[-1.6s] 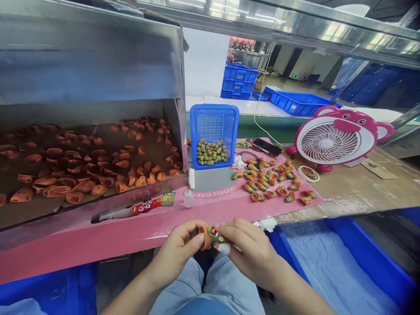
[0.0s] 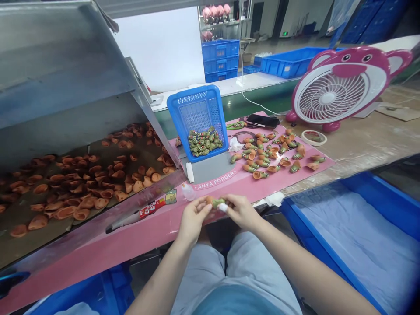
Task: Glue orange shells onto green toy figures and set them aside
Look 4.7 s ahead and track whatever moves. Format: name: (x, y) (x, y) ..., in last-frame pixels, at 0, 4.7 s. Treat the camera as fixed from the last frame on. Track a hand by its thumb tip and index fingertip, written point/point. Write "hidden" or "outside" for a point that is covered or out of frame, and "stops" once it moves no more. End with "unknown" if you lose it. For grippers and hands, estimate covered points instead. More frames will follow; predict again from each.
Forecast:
green toy figure with orange shell: (215, 202) (214, 193)
right hand: (221, 207)/(219, 206) (221, 198)/(218, 194)

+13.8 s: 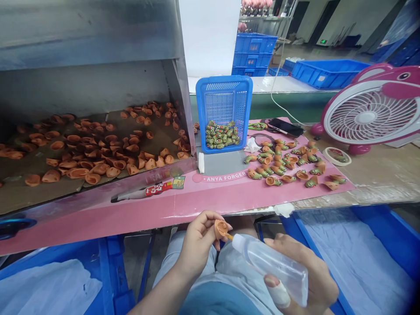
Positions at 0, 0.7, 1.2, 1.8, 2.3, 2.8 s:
clear glue bottle: (271, 264) (267, 255) (269, 253) (263, 252) (263, 256) (269, 256)
right hand: (267, 273)/(272, 246) (265, 264)/(270, 242) (264, 258)/(270, 238) (262, 263)/(267, 239) (262, 265)/(267, 241) (268, 265)/(274, 241)

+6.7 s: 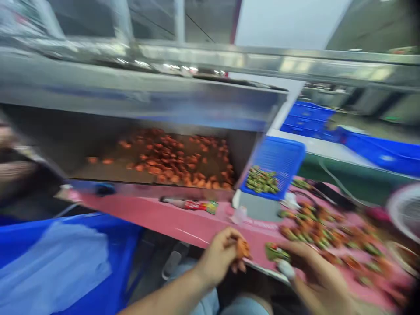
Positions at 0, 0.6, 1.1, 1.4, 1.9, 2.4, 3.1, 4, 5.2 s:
orange shell: (243, 249) (260, 265) (259, 265) (258, 264) (261, 269) (263, 271) (265, 277) (263, 270) (264, 261)
green toy figure: hidden (277, 269) (272, 269) (271, 269) (273, 274) (277, 274) (278, 280) (276, 276) (277, 271)
left hand: (251, 247)/(248, 247) (261, 258)/(260, 258) (262, 259)/(261, 261) (263, 258)/(260, 261) (265, 264)/(262, 267) (264, 265)/(265, 266) (268, 271)/(266, 271) (266, 263)/(266, 266) (258, 261)/(265, 259)

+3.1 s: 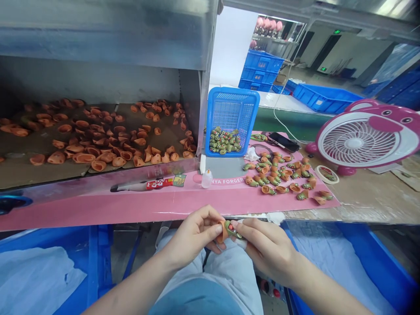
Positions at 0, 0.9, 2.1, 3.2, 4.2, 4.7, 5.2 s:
orange shell: (222, 231) (221, 224) (221, 217) (223, 221) (223, 211) (220, 192) (220, 194)
green toy figure: (233, 229) (232, 225) (232, 221) (231, 230) (229, 217) (223, 198) (223, 200)
left hand: (224, 225)/(223, 225) (223, 218)/(224, 220) (215, 220)/(221, 215) (224, 223)/(228, 213) (226, 217)/(226, 199) (222, 198)/(223, 188) (221, 200)/(222, 189)
right hand: (248, 237)/(234, 227) (240, 232)/(233, 224) (234, 226)/(231, 221) (230, 234)/(235, 232) (229, 216)/(232, 219) (224, 199)/(226, 200) (223, 200)/(225, 200)

